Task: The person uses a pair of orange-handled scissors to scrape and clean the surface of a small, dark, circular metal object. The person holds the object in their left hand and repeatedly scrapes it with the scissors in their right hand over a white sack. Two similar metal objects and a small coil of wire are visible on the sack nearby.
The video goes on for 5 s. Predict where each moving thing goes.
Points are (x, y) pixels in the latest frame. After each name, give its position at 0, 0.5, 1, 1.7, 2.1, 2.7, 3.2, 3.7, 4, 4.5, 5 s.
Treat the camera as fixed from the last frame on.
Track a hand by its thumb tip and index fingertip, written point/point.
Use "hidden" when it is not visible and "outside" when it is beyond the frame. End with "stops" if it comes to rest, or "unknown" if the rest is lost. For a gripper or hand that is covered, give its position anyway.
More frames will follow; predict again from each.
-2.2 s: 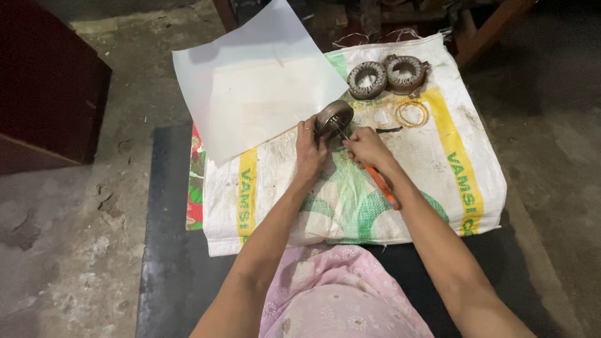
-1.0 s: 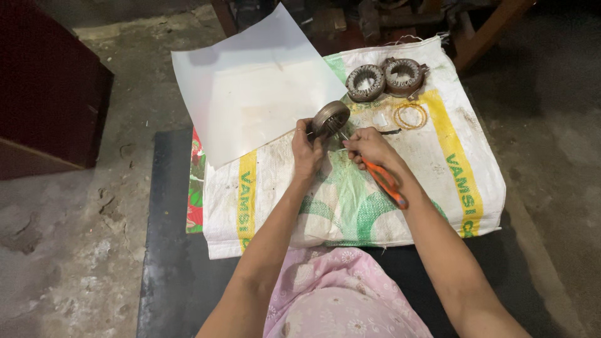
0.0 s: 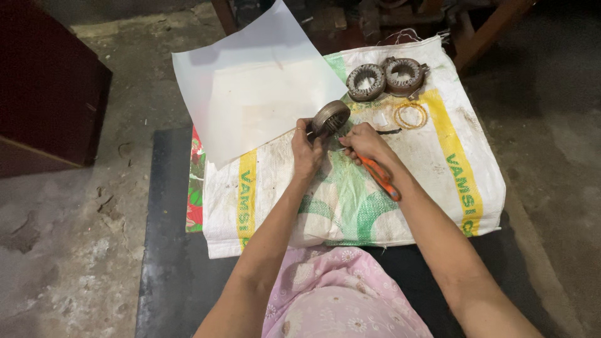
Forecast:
orange-handled scissors: (365, 162) (357, 170) (360, 172) (374, 165) (369, 160) (370, 157) (376, 154) (368, 163) (374, 160) (369, 158) (373, 154)
left hand: (317, 138)/(314, 123) (316, 137)/(311, 124) (320, 136)/(316, 114) (323, 128)/(317, 107) (327, 130)/(318, 110) (325, 133)/(318, 110) (326, 132)/(318, 108) stops
right hand: (340, 139)/(347, 147) (338, 141)/(344, 149) (342, 141)/(349, 142) (351, 138)/(359, 144) (346, 136)/(351, 141) stops

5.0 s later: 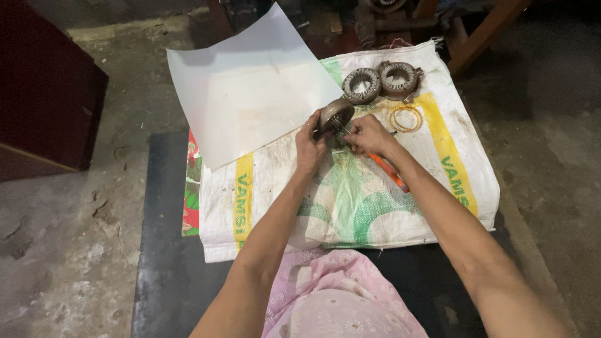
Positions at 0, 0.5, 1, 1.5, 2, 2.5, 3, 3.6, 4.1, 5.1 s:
orange-handled scissors: (373, 157) (374, 163) (372, 162) (374, 162) (375, 167) (376, 163) (373, 161) (378, 160) (381, 160) (379, 168)

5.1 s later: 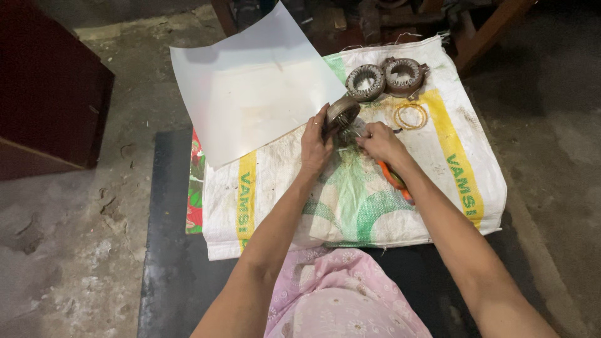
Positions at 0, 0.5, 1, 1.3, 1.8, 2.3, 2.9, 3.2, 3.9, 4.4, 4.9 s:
orange-handled scissors: (382, 165) (382, 158) (373, 173) (378, 166) (369, 162) (372, 162) (376, 162) (379, 162) (378, 160) (374, 159) (387, 150)
left hand: (331, 133)/(326, 104) (327, 135)/(324, 108) (328, 132)/(322, 112) (325, 134)/(316, 116) (331, 132)/(318, 116) (328, 133)/(319, 117) (331, 132)/(322, 112) stops

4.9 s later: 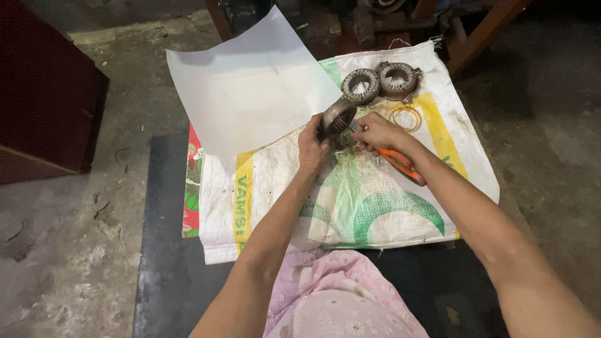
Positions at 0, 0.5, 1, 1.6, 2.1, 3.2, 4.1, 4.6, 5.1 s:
orange-handled scissors: (385, 153) (383, 159) (384, 171) (375, 159) (375, 154) (376, 152) (370, 167) (374, 162) (371, 161)
right hand: (353, 136)/(362, 141) (363, 140)/(359, 132) (358, 146)/(367, 148) (350, 135)/(358, 140) (349, 133)/(358, 137) (356, 131)/(355, 129) (347, 144)/(354, 152) (353, 140)/(355, 145) (348, 138)/(352, 144)

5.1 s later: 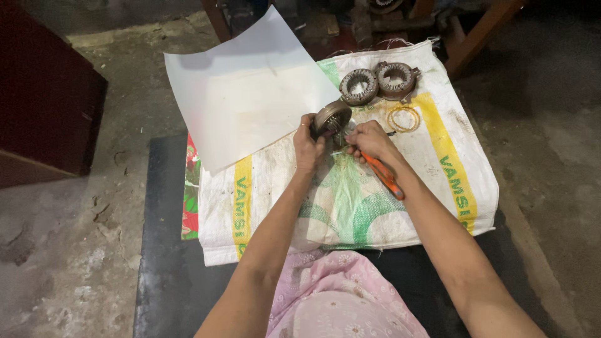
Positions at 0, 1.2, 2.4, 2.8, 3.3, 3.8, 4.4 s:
orange-handled scissors: (370, 161) (376, 174) (375, 152) (370, 163) (374, 163) (371, 175) (369, 168)
right hand: (347, 138)/(350, 144) (352, 147)/(359, 149) (348, 132)/(354, 138) (346, 130)/(352, 132) (348, 137)/(353, 143) (351, 144)/(357, 144) (347, 142)/(353, 150)

